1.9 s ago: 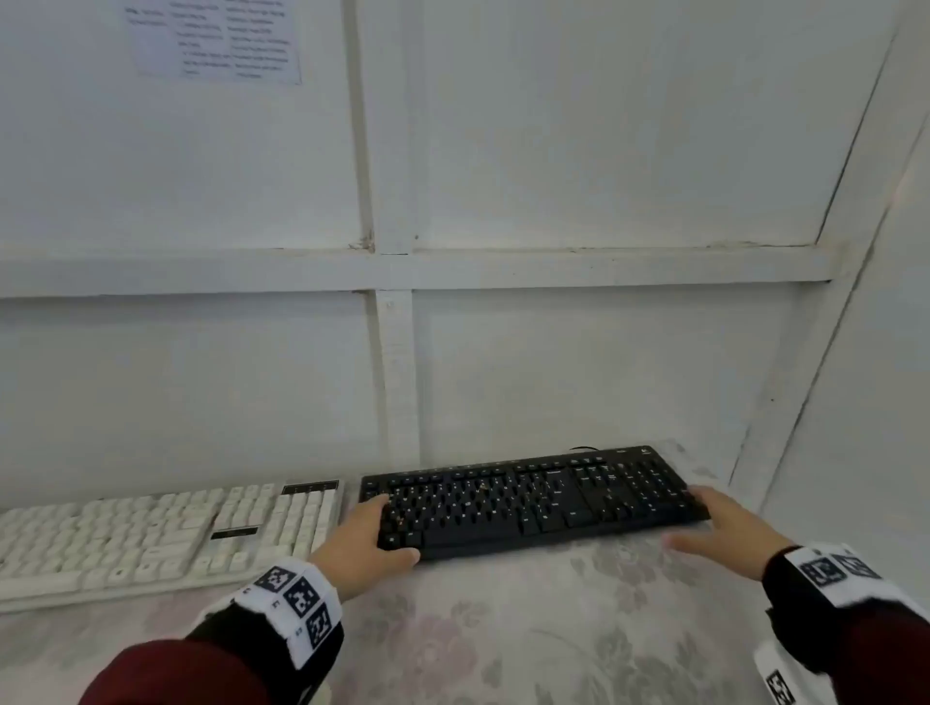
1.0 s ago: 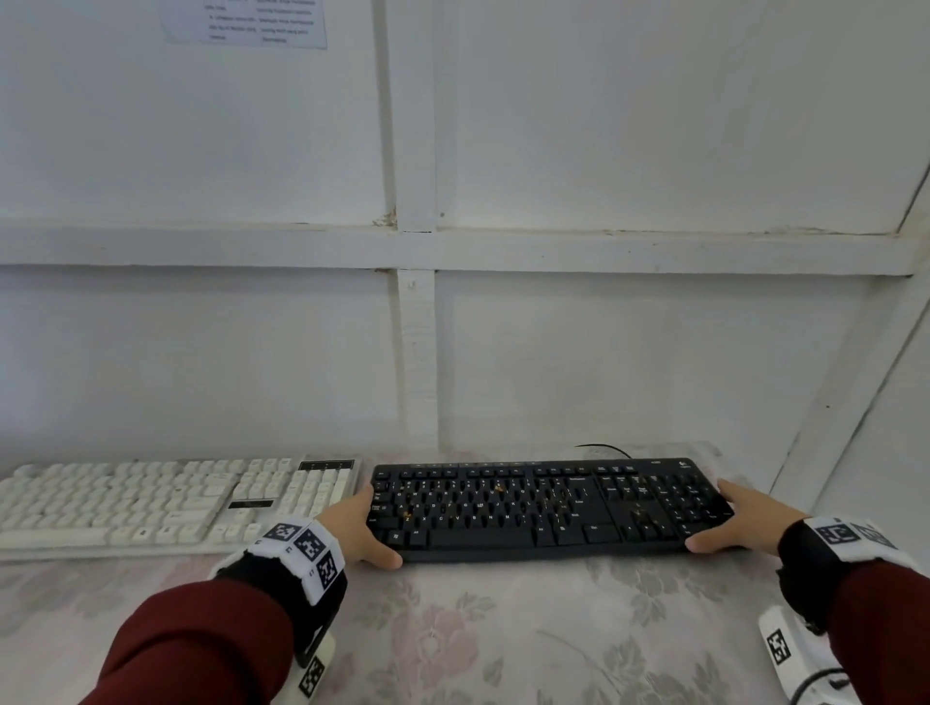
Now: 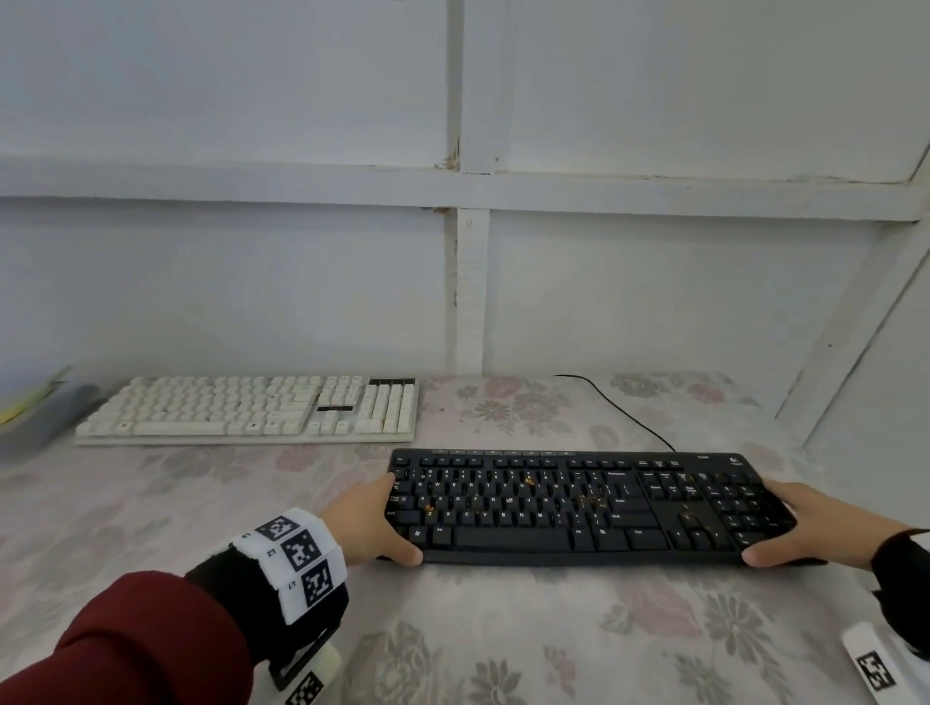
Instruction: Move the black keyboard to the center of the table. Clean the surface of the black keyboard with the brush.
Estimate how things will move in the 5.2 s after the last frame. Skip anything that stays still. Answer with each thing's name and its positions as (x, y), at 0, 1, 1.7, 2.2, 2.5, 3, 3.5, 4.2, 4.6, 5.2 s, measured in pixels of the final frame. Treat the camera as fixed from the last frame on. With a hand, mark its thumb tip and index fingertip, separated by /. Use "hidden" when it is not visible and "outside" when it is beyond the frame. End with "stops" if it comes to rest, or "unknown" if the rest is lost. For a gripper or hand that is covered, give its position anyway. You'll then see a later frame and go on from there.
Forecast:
black keyboard: (586, 506) (448, 530) (417, 522) (444, 533) stops
clear plastic container: (36, 416) (36, 416) (36, 416) (36, 416) (36, 416) (61, 417) (64, 421) outside outside outside
green brush with yellow bristles: (23, 404) (23, 404) (23, 404) (23, 404) (23, 404) (20, 408) (25, 415) outside outside outside
left hand: (421, 559)/(410, 493) (200, 607)/(226, 518) (177, 609)/(199, 511) (81, 556)/(107, 470) outside outside outside outside outside outside
right hand: (747, 574)/(729, 502) (532, 616)/(565, 540) (479, 615)/(563, 520) (241, 512)/(308, 440) (62, 465)/(141, 408) outside/(23, 412) outside/(29, 405) outside outside outside

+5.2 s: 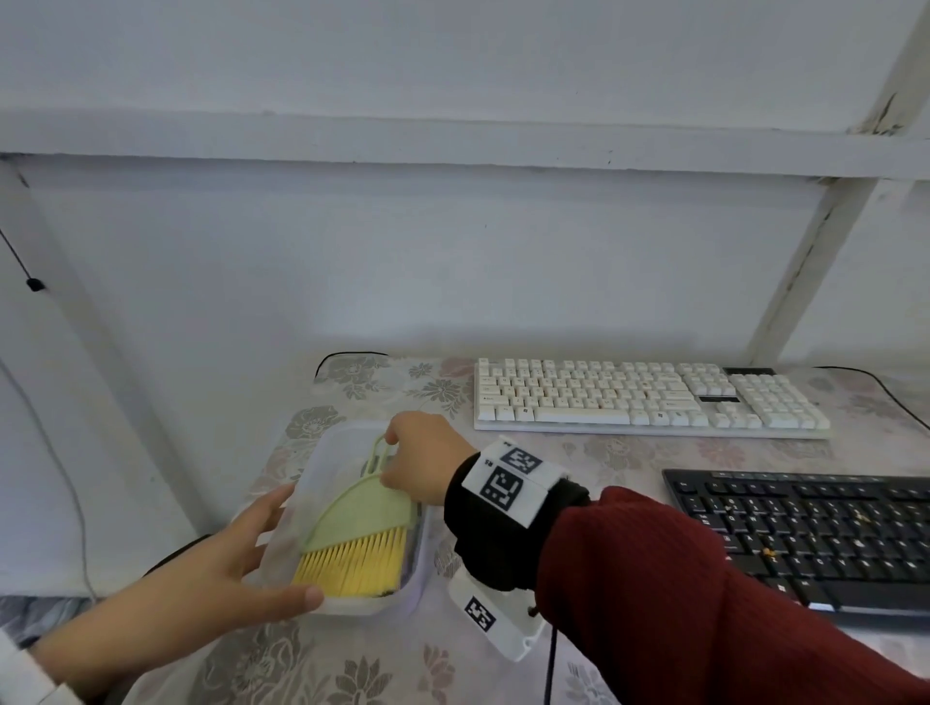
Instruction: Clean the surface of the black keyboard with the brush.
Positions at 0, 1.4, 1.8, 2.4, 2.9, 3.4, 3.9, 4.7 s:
black keyboard: (836, 535) (821, 539) (798, 537) (787, 529) (790, 520) (782, 518) (781, 520) (800, 522)
clear plastic container: (353, 519) (476, 482) stops
green brush with yellow bristles: (360, 529) outside outside outside outside outside outside outside
left hand: (318, 615)/(301, 476) (830, 619)/(742, 475) (837, 640)/(750, 516) (811, 642)/(691, 499) (787, 638)/(695, 465) (762, 627)/(682, 469) (774, 633)/(677, 471) (826, 636)/(721, 458)
right hand: (392, 463)/(392, 452) outside outside outside outside outside outside outside

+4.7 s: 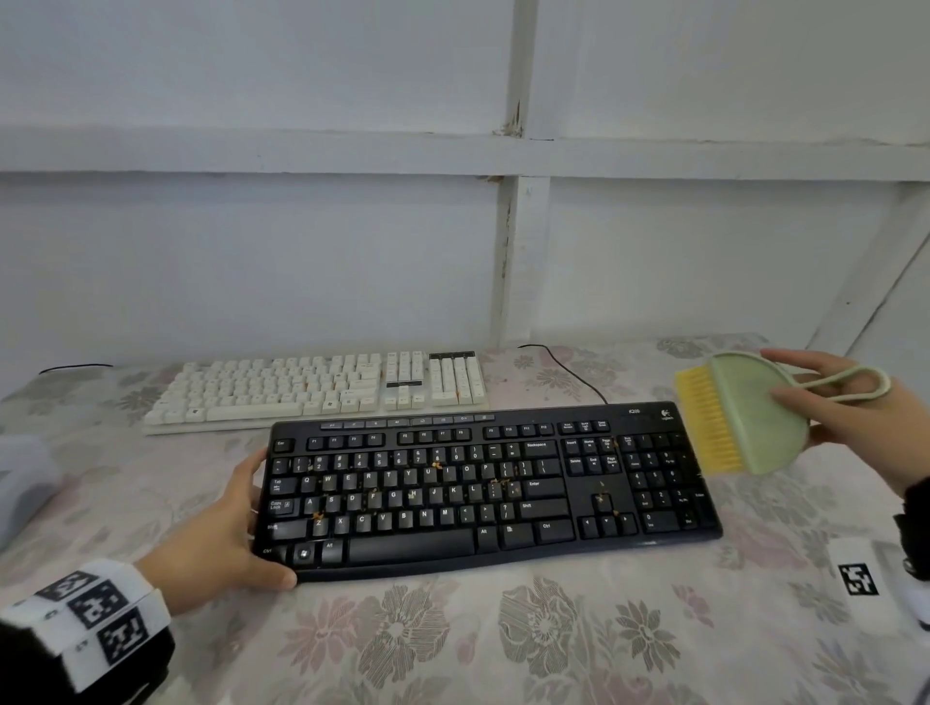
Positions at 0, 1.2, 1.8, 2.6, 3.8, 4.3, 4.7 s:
green brush with yellow bristles: (744, 414) (764, 467) (754, 452) (712, 426) (696, 433) (712, 468) (708, 497)
right hand: (782, 394)/(756, 354) (781, 434)/(765, 396) (765, 406)/(758, 378) (731, 407)/(705, 371) (712, 405)/(686, 371) (725, 432)/(698, 404) (712, 475)/(689, 445)

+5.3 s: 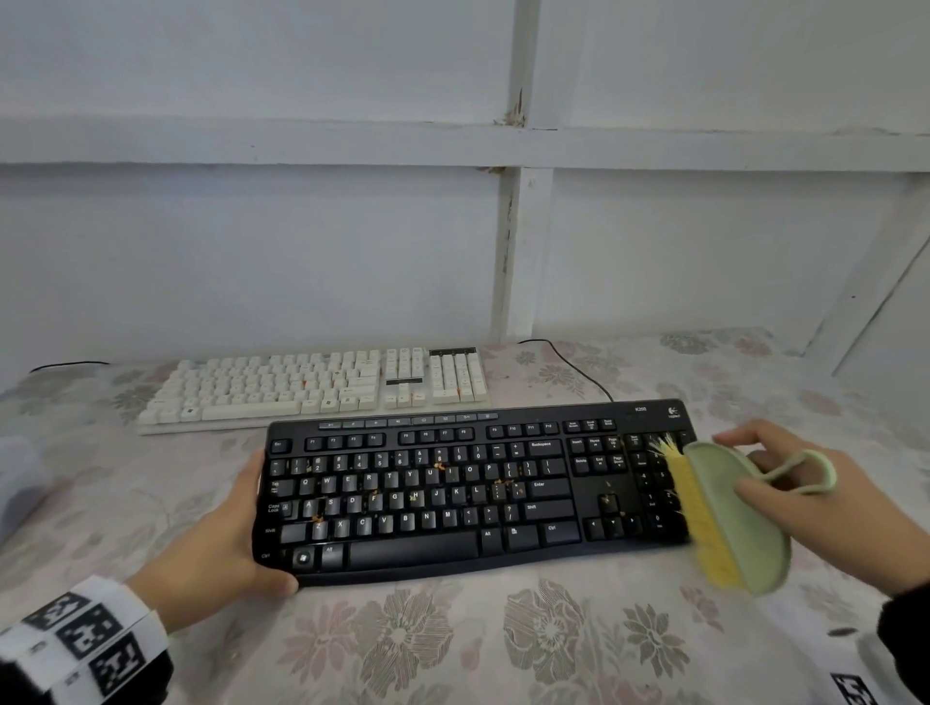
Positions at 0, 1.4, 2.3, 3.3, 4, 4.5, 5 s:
green brush with yellow bristles: (729, 515) (704, 462) (665, 458) (681, 442) (654, 439) (669, 496) (672, 533)
right hand: (732, 483)/(707, 460) (720, 428)/(692, 399) (680, 426)/(659, 398) (698, 408)/(677, 377) (670, 410)/(648, 376) (679, 457)/(652, 430) (673, 491)/(646, 472)

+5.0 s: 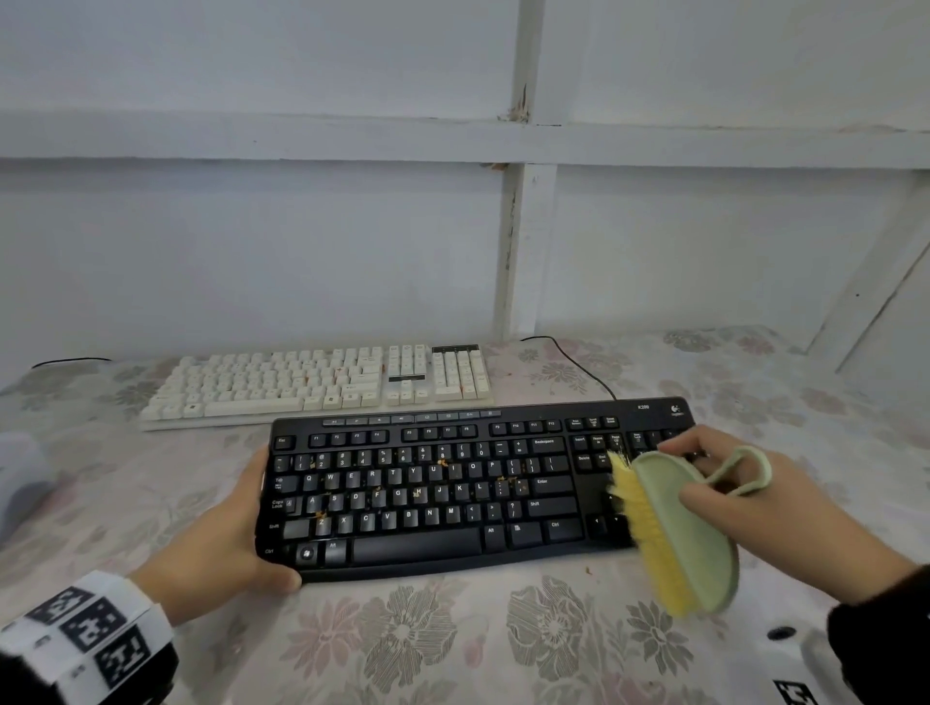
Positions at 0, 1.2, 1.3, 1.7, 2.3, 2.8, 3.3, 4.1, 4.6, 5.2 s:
green brush with yellow bristles: (677, 531) (635, 500) (650, 525) (628, 470) (635, 474) (613, 423) (623, 477) (604, 462) (593, 420) (590, 451)
right hand: (678, 489)/(651, 469) (640, 474)/(618, 451) (646, 486)/(623, 465) (637, 436)/(616, 411) (644, 438)/(624, 417) (632, 392)/(611, 360) (631, 432)/(609, 408) (612, 425)/(594, 399) (611, 385)/(593, 356) (602, 402)/(586, 382)

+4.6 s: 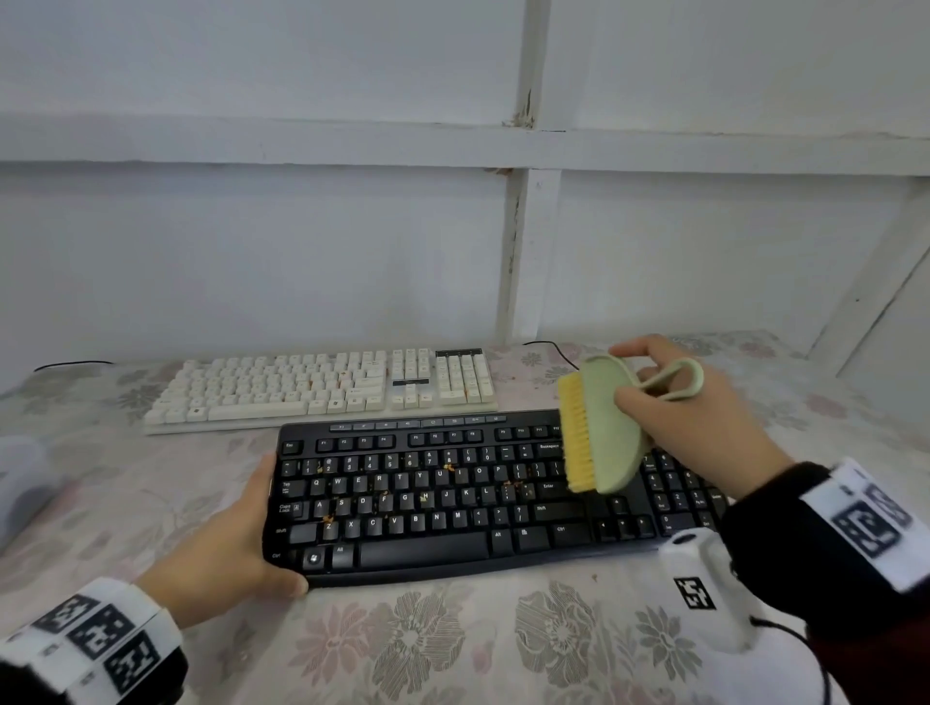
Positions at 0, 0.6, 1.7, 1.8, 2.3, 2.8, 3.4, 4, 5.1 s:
green brush with yellow bristles: (602, 424) (598, 456) (597, 541) (593, 488) (566, 506) (557, 478) (553, 482) (536, 446) (533, 495)
right hand: (619, 390)/(601, 361) (611, 407)/(594, 387) (591, 487)/(575, 475) (602, 435)/(584, 415) (572, 473)/(559, 448) (569, 443)/(553, 417) (562, 449)/(548, 420) (545, 414)/(535, 379) (543, 454)/(523, 425)

